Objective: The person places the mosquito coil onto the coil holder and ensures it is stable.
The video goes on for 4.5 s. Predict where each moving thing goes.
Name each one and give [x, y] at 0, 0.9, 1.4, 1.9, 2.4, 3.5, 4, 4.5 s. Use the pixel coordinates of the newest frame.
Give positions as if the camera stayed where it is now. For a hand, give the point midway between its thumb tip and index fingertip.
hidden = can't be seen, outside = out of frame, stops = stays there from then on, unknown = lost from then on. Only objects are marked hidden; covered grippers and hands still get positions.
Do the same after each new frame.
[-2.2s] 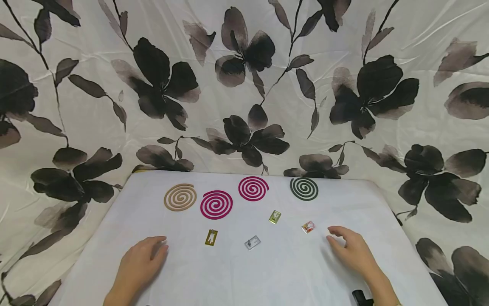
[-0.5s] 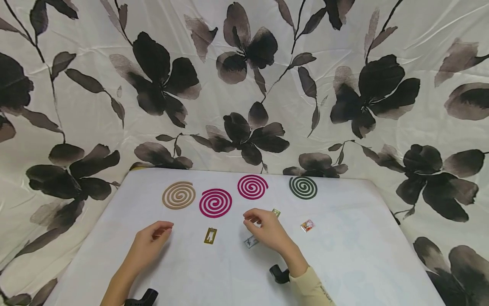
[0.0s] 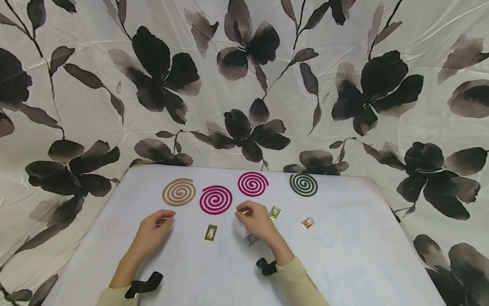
left hand: [167, 214] [154, 197] [158, 187] [157, 183] [157, 179] [156, 186] [158, 187] [160, 188]
right hand: [229, 211] [214, 198] [204, 191] [202, 185] [197, 181] [188, 191] stops

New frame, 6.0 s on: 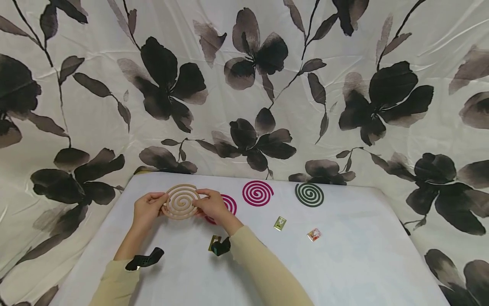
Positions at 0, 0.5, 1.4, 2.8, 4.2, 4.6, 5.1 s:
tan spiral mosquito coil: [182, 201] [184, 204] [197, 215] [205, 224] [212, 227] stops
left hand: [162, 194] [164, 197] [182, 205] [192, 213] [199, 213] [203, 212] [204, 215]
right hand: [187, 196] [190, 198] [202, 208] [210, 218] [216, 220] [214, 222] [215, 225]

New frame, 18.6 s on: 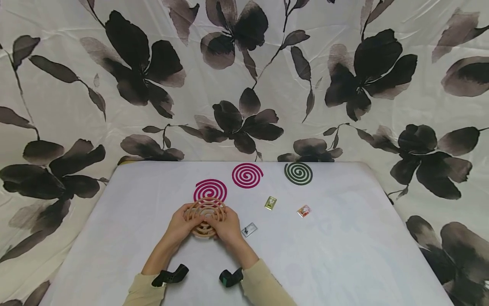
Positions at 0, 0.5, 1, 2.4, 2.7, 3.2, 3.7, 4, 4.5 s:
tan spiral mosquito coil: [205, 218] [206, 218] [205, 217] [206, 217] [206, 211] [205, 208] [205, 211] [204, 214] [203, 215]
left hand: [197, 210] [197, 210] [197, 211] [197, 210] [196, 205] [196, 202] [196, 205] [187, 202] [191, 204]

